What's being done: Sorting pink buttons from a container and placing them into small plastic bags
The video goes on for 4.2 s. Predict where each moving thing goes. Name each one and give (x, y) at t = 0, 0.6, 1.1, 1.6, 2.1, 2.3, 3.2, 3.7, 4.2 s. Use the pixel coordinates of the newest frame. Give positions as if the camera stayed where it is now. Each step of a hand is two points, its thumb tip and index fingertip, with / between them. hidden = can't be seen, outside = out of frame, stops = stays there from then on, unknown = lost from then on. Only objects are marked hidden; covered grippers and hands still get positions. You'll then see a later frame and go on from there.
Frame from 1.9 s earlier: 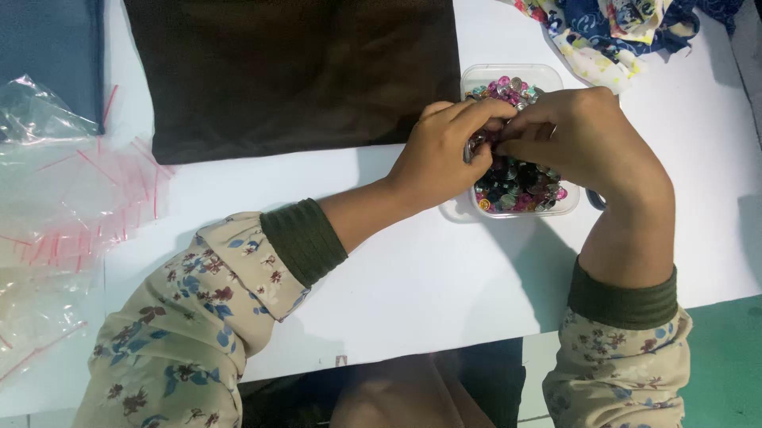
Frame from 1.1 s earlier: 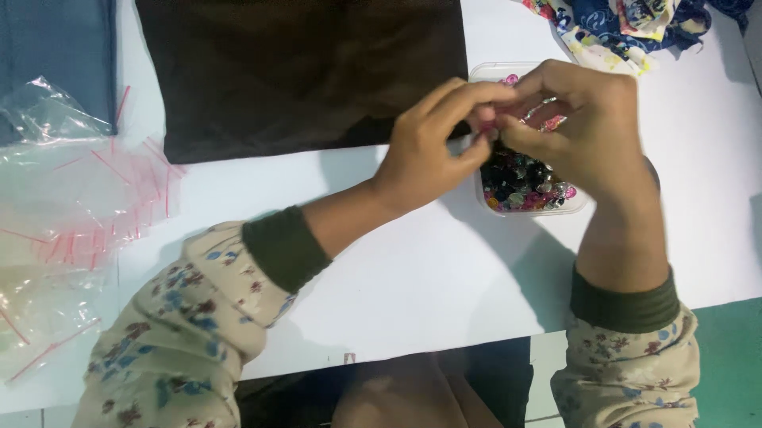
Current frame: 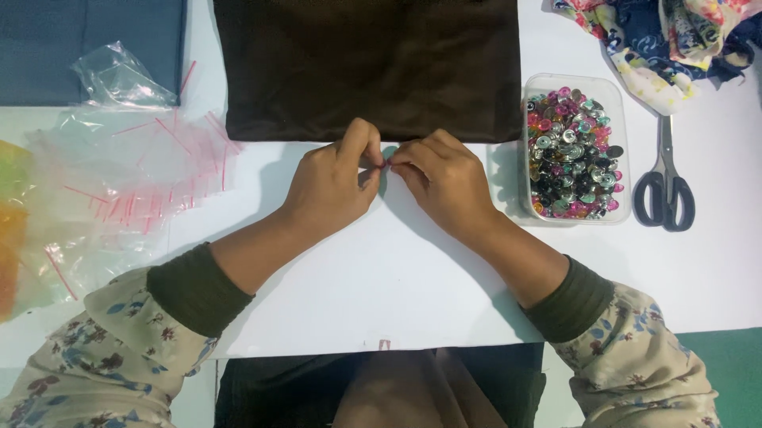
pink button: hidden hidden hidden hidden (520, 89) (458, 113) (381, 177) stops
pink button: hidden hidden hidden hidden (552, 91) (496, 121) (401, 178) stops
left hand: (375, 173)/(375, 157) (477, 155)/(502, 140) (528, 118)/(550, 99) (527, 115)/(552, 103) (513, 97)/(552, 59) (455, 125)/(490, 75) (382, 185)/(399, 153) (469, 187)/(483, 186) (543, 162)/(553, 169)
right hand: (400, 160)/(398, 161) (586, 94)/(572, 88) (560, 130)/(542, 107) (561, 130)/(548, 114) (563, 91)/(560, 90) (497, 116)/(503, 117) (404, 180)/(401, 175) (569, 113)/(556, 101) (607, 136)/(594, 119)

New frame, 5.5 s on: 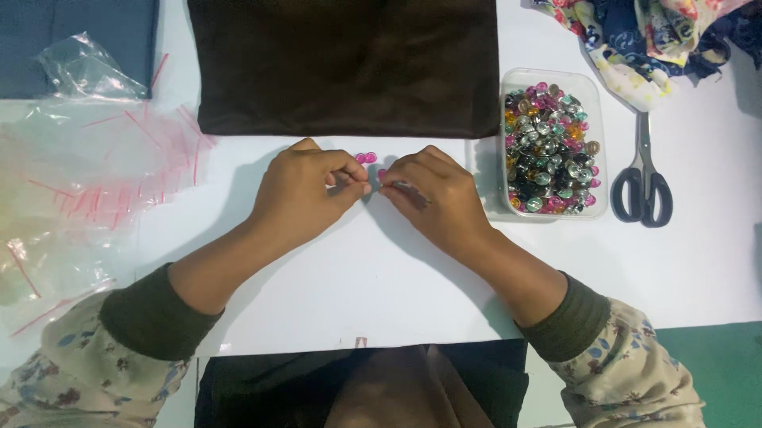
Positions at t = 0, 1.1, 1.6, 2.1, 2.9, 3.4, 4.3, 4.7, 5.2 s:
pink button: hidden hidden hidden hidden hidden (444, 133) (366, 192) stops
left hand: (357, 189)/(356, 185) (349, 192)/(352, 159) (402, 162)/(410, 140) (547, 114)/(567, 115) (548, 122)/(549, 113) (439, 137)/(437, 136) (355, 197)/(352, 181) (307, 204)/(310, 186) (135, 187)/(146, 150)
right hand: (383, 182)/(383, 179) (378, 179)/(370, 164) (485, 111)/(482, 101) (606, 112)/(595, 101) (583, 125)/(564, 120) (530, 100)/(527, 109) (379, 185)/(378, 193) (341, 199)/(338, 202) (181, 165)/(145, 147)

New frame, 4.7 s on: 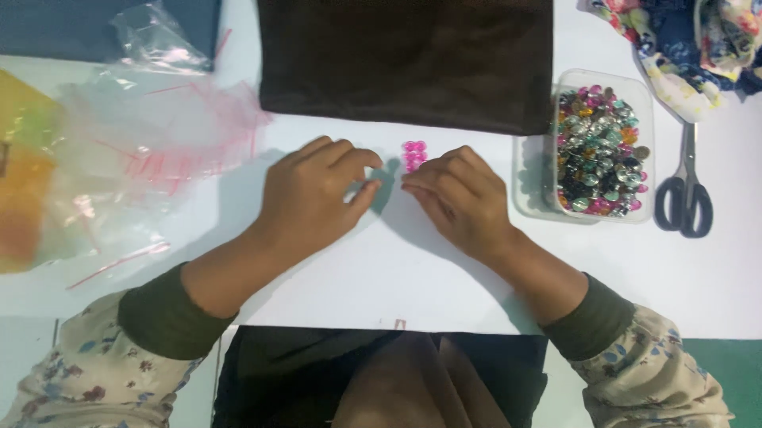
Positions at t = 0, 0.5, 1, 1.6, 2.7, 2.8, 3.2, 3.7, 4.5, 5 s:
small clear zip bag: hidden (219, 136) (204, 131) (232, 122) (353, 147) (359, 148) (356, 148) (344, 178) (349, 167) (356, 146)
left hand: (367, 184)/(374, 166) (197, 155)/(212, 119) (174, 106)/(183, 109) (268, 132)/(248, 108) (368, 134)/(363, 130) (367, 138)/(364, 121) (369, 144)/(358, 136) (372, 153)/(337, 156) (378, 171)/(374, 132) (370, 135)/(365, 117)
right hand: (404, 182)/(402, 184) (248, 137)/(219, 116) (240, 128)/(227, 118) (259, 106)/(255, 89) (375, 123)/(372, 102) (379, 122)/(377, 99) (368, 124)/(363, 110) (347, 165)/(359, 145) (370, 150)/(352, 148) (415, 120)/(407, 107)

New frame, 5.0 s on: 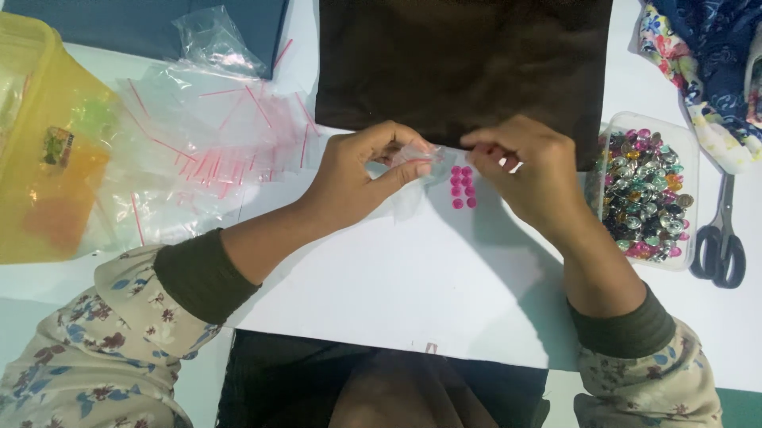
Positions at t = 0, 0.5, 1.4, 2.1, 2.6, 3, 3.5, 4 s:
pink button: (467, 171) (467, 171) (467, 171) (465, 146) hidden hidden hidden hidden
pink button: (455, 181) (455, 181) (455, 181) (455, 181) (455, 181) (462, 187) (456, 160) hidden
left hand: (433, 167)/(429, 148) (429, 177)/(421, 141) (437, 183)/(425, 145) (437, 182)/(427, 143) (438, 181)/(426, 141) (436, 183)/(426, 142) (425, 188)/(426, 143) (438, 187)/(423, 141)
right hand: (471, 153)/(466, 140) (447, 171)/(447, 163) (473, 140)/(479, 131) (458, 145)/(462, 136) (464, 153)/(468, 143) (468, 195)/(456, 187) (454, 161)/(458, 155) (464, 171)/(461, 169)

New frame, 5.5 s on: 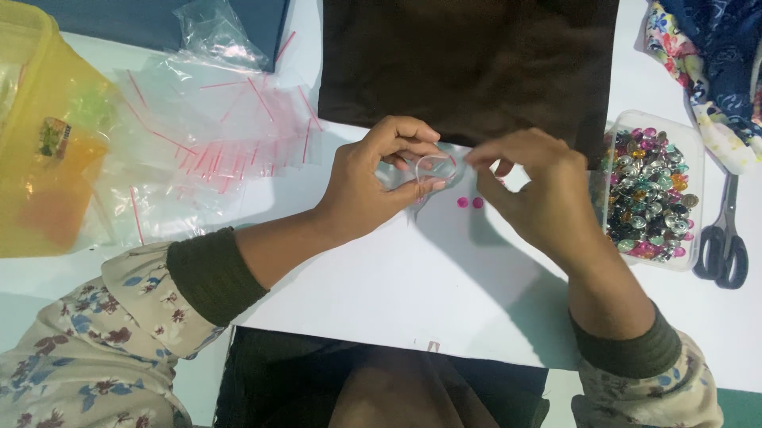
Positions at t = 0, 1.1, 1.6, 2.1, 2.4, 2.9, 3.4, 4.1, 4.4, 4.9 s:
pink button: (485, 180) (485, 180) (485, 180) (485, 180) (485, 180) (485, 180) (477, 173) (466, 163) (454, 168) hidden
pink button: (462, 202) (445, 167) hidden hidden hidden hidden hidden hidden hidden hidden
pink button: (477, 202) (477, 202) (477, 202) (478, 195) (480, 150) (442, 175) hidden hidden hidden hidden
left hand: (443, 182)/(434, 141) (436, 188)/(434, 144) (446, 188)/(435, 145) (445, 188)/(433, 142) (445, 190)/(433, 141) (426, 188)/(433, 146) (445, 192)/(433, 147) (430, 187)/(436, 147) (434, 188)/(436, 145) (446, 192)/(434, 148)
right hand: (479, 167)/(467, 163) (446, 172)/(451, 161) (474, 163)/(476, 165) (476, 204)/(475, 192) (474, 147)/(484, 145) (448, 178)/(457, 153) (494, 180)/(496, 171) (456, 169)/(466, 158) (445, 175)/(451, 160) (482, 191)/(489, 169)

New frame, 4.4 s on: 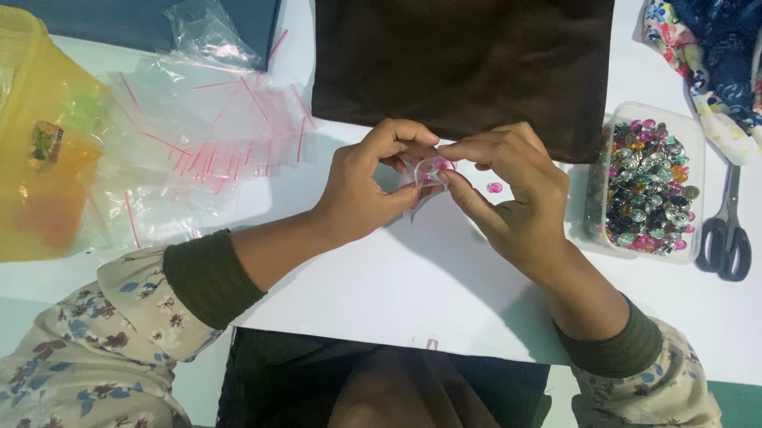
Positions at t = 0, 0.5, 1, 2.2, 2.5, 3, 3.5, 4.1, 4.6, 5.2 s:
small clear zip bag: (426, 181) (429, 178) (430, 178) (422, 182) (427, 185) (428, 188) (420, 193) (184, 251) outside hidden
left hand: (429, 185)/(429, 143) (441, 189)/(427, 145) (442, 189)/(428, 145) (430, 167)/(436, 144) (432, 170)/(439, 144) (438, 190)/(441, 145) (435, 170)/(438, 161) (129, 249)/(150, 228) outside outside
right hand: (438, 172)/(444, 156) (478, 188)/(485, 165) (503, 191)/(492, 193) (444, 178)/(447, 159) (448, 173)/(463, 162) (440, 189)/(454, 137) (439, 167)/(443, 163) (229, 258)/(225, 248) outside (30, 184)/(24, 189)

